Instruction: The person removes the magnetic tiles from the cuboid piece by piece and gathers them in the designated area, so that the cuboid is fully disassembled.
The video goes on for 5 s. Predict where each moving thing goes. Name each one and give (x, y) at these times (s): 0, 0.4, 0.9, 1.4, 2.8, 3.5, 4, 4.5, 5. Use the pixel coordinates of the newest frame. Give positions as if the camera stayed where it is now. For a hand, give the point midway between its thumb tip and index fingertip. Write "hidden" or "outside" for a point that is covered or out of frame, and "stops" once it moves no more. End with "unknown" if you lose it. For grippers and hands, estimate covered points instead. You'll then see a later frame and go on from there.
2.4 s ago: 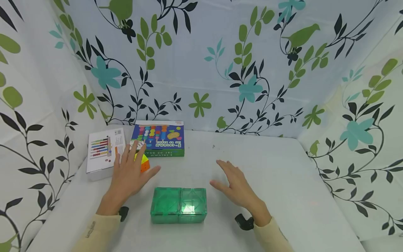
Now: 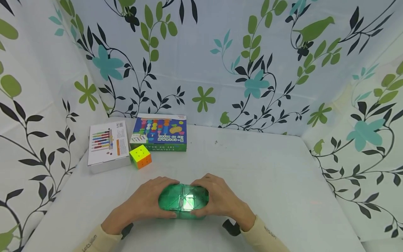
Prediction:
green square magnetic tile: (195, 198) (195, 198) (195, 198) (207, 176) (219, 151) stops
right hand: (188, 199) (188, 200) (188, 199) (202, 178) (214, 152) (213, 150) (198, 198) (201, 204) (209, 199)

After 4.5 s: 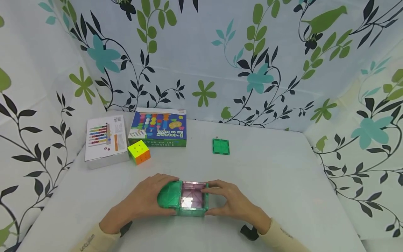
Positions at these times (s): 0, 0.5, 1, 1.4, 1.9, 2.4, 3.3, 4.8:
green square magnetic tile: (206, 198) (212, 199) (237, 176) (249, 158) (250, 149) stops
pink square magnetic tile: (193, 186) (193, 186) (193, 186) (193, 186) (193, 186) (193, 186) (193, 186) (232, 173)
right hand: (200, 202) (209, 197) (234, 173) (243, 156) (242, 147) (241, 149) (210, 174) (230, 167)

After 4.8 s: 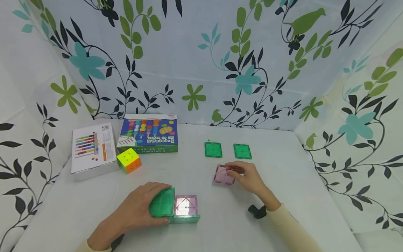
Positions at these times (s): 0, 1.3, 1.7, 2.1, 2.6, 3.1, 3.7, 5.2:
pink square magnetic tile: (224, 176) (266, 156) (269, 153) stops
green square magnetic tile: (186, 219) (186, 219) (186, 219) (186, 219) (186, 219) (186, 219) (186, 219) (208, 202)
right hand: (223, 169) (261, 149) (264, 147) (262, 148) (263, 152) (263, 151) (207, 185) (207, 197)

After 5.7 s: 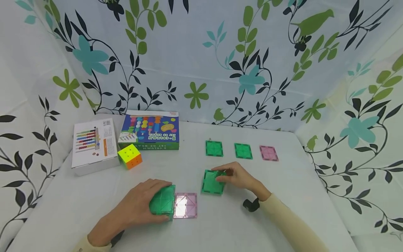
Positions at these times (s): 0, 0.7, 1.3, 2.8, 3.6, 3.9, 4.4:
pink square magnetic tile: (186, 205) (186, 205) (186, 205) (185, 206) (195, 205) (216, 196) (252, 178)
right hand: (211, 176) (212, 170) (211, 171) (181, 207) (190, 206) (210, 194) (245, 178)

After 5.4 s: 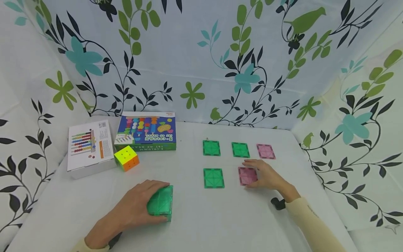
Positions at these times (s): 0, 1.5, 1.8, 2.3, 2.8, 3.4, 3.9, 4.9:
green square magnetic tile: (160, 200) (159, 201) (161, 200) (181, 196) (231, 173) (277, 175) stops
left hand: (167, 200) (158, 201) stops
right hand: (240, 174) (163, 193) (166, 193) (184, 188) (234, 168) (278, 170) (278, 172) (256, 165)

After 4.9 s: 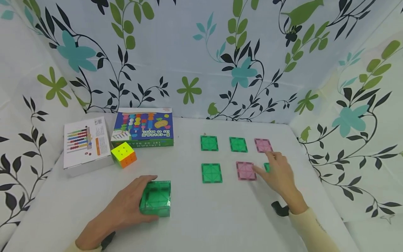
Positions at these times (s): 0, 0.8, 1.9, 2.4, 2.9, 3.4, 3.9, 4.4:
green square magnetic tile: (157, 211) (155, 212) (207, 202) (216, 215) stops
left hand: (156, 196) (149, 185) (151, 186) (151, 185) (151, 186) (151, 185) (146, 183) (142, 194)
right hand: (253, 160) (153, 211) (207, 195) (212, 204) (213, 201) (206, 213) (178, 184) (156, 184)

